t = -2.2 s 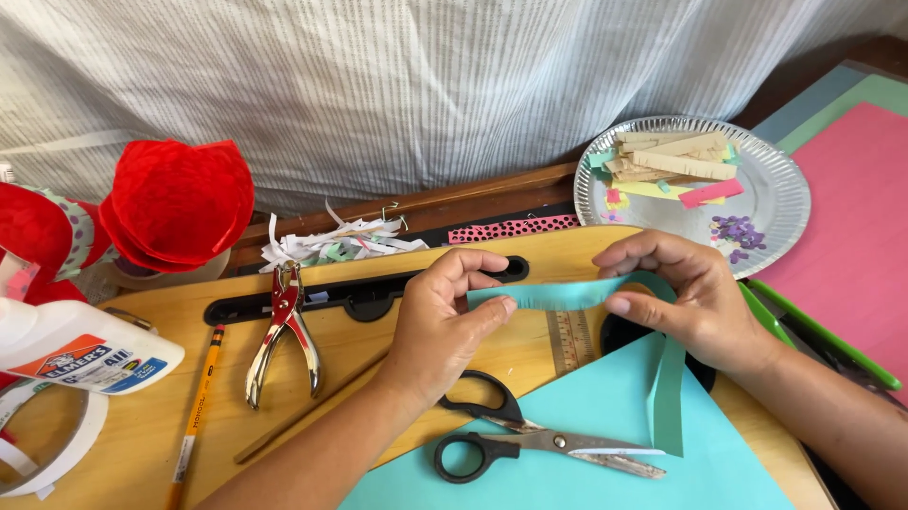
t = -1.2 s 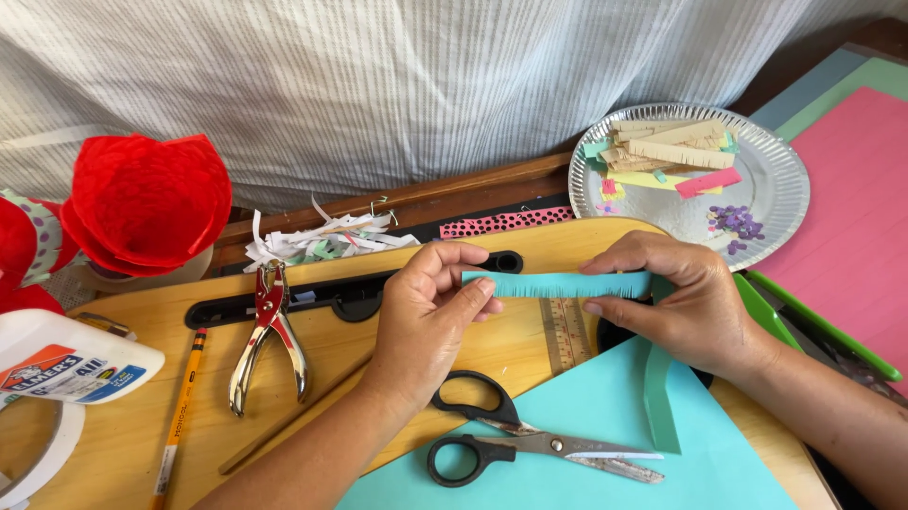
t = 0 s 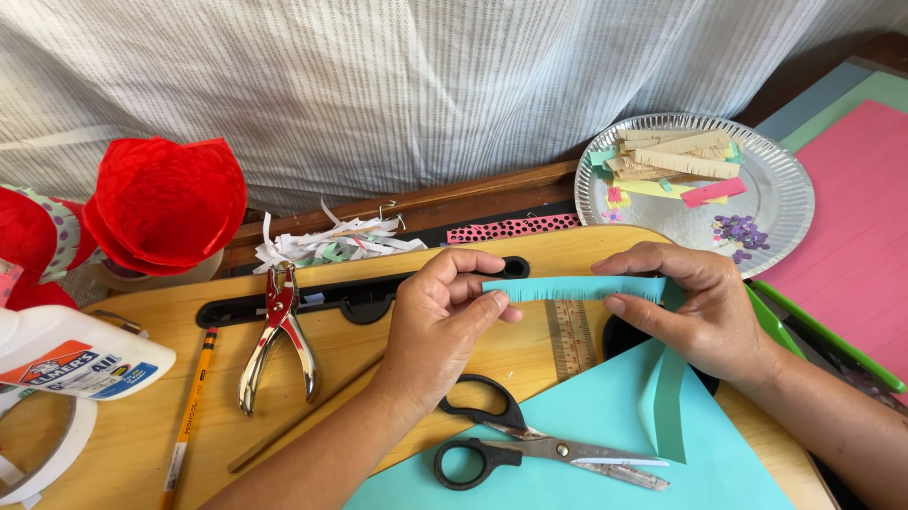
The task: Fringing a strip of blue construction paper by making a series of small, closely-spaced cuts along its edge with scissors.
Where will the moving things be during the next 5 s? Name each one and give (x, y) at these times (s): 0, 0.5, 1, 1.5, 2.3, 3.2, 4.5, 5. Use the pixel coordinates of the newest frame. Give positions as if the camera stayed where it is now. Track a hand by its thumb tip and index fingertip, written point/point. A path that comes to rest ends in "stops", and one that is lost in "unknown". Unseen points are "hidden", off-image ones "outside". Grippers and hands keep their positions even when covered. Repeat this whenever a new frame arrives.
fringed blue paper strip: (636, 288) (642, 282) (648, 283) (649, 339) (645, 331) (629, 359) (493, 317) (519, 314)
black-handled scissors: (545, 448) (545, 448) (545, 448) (545, 448) (545, 448) (545, 448) (546, 450) (532, 461)
left hand: (503, 294)/(502, 271) (493, 285)/(503, 270) (502, 292)/(502, 268) (612, 351)/(596, 339) (578, 337)/(565, 355) (587, 355)/(570, 370) (453, 462)/(483, 467) (458, 465)/(489, 457)
right hand: (610, 303)/(603, 274) (604, 303)/(601, 266) (602, 305)/(604, 269) (612, 368)/(600, 331) (658, 337)/(649, 305) (647, 365)/(631, 317) (526, 317)/(492, 309) (535, 320)/(487, 293)

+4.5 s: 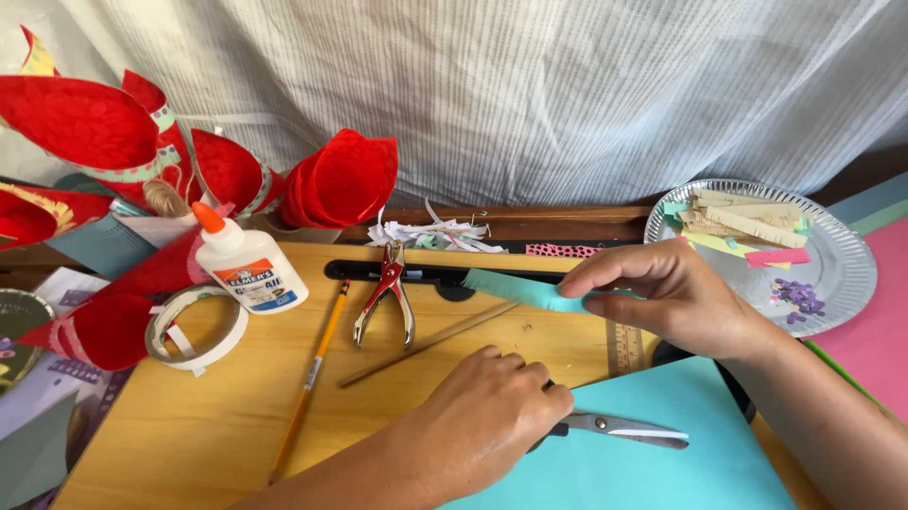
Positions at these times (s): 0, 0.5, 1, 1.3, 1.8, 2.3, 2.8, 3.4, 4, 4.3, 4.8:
fringed blue paper strip: (565, 300) (587, 301) (612, 283) (597, 306) (609, 310) (575, 278) (573, 282) (602, 287) (598, 300) stops
black-handled scissors: (585, 422) (576, 416) (518, 375) (530, 383) (512, 367) (507, 355) (504, 362) (540, 362) stops
left hand: (507, 412)/(532, 420) (520, 403)/(545, 401) (488, 431)/(512, 375) (504, 442)/(529, 377) (516, 437)/(521, 370) (519, 430)/(512, 353) (531, 441)/(510, 357) (548, 434)/(543, 342) (550, 434)/(535, 339) stops
right hand: (591, 306)/(566, 293) (598, 309)/(565, 280) (628, 301)/(614, 267) (615, 319)/(589, 289) (661, 363)/(649, 368) (619, 297)/(552, 300) (558, 293)/(572, 274) (587, 296)/(571, 317) (582, 312)/(562, 324) (582, 314)/(567, 327) (580, 314)/(560, 321)

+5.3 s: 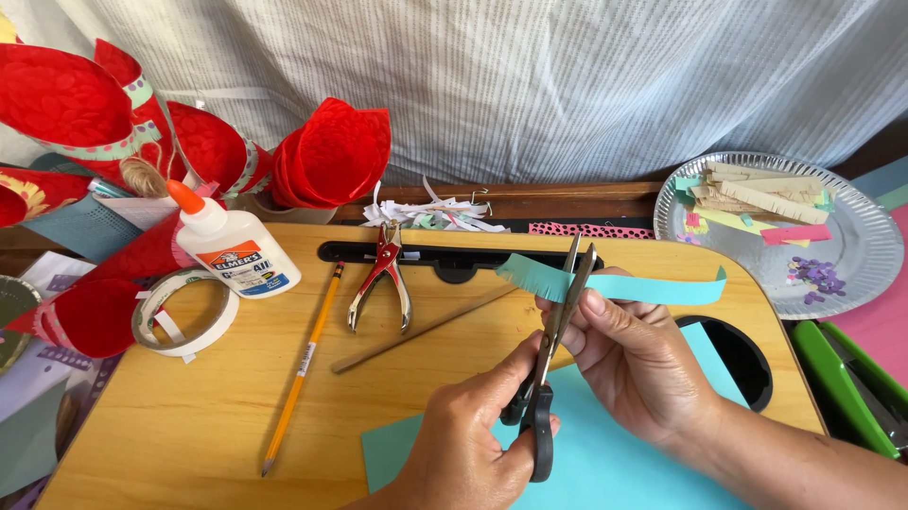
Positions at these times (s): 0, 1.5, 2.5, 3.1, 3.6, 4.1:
right hand: (586, 300)/(584, 323) (592, 299)/(571, 312) (589, 297)/(567, 306) (589, 298)/(574, 315) (586, 299)/(571, 312) (586, 300)/(567, 308)

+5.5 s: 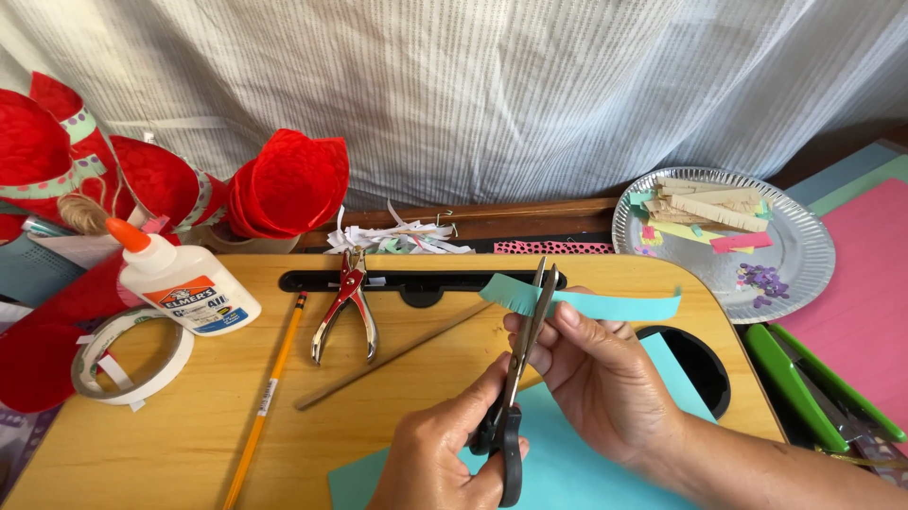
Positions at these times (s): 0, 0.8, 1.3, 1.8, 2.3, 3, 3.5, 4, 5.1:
fringed blue paper strip: (575, 303) (582, 303) (638, 302) (637, 309) (633, 308) (629, 309) stops
black-handled scissors: (515, 374) (524, 376) (578, 379) (576, 382) (572, 383) (569, 382) stops
left hand: (509, 445)/(511, 356) (525, 451)/(517, 356) (582, 455)/(574, 349) (576, 453)/(574, 356) (574, 457)/(568, 356) (572, 456)/(566, 356) stops
right hand: (560, 315)/(555, 341) (563, 315)/(552, 329) (621, 315)/(609, 330) (622, 322)/(619, 314) (614, 320)/(602, 327) (610, 319)/(607, 316) (608, 320)/(603, 320) (606, 322)/(597, 340) (604, 319)/(594, 330)

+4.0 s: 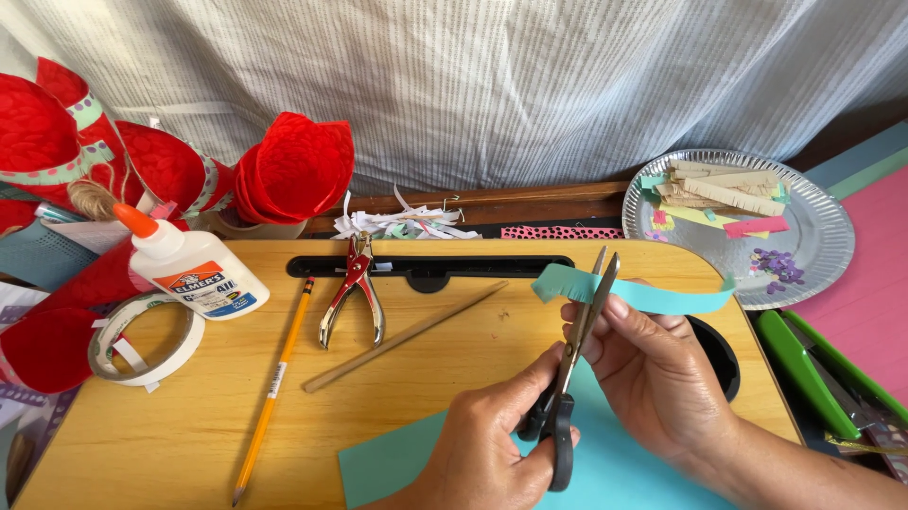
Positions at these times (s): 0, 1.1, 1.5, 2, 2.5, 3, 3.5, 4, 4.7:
right hand: (609, 306)/(600, 324) (608, 303)/(597, 314) (608, 302)/(594, 309) (606, 302)/(614, 305) (605, 304)/(598, 306) (604, 302)/(600, 305) (604, 305)/(606, 306) stops

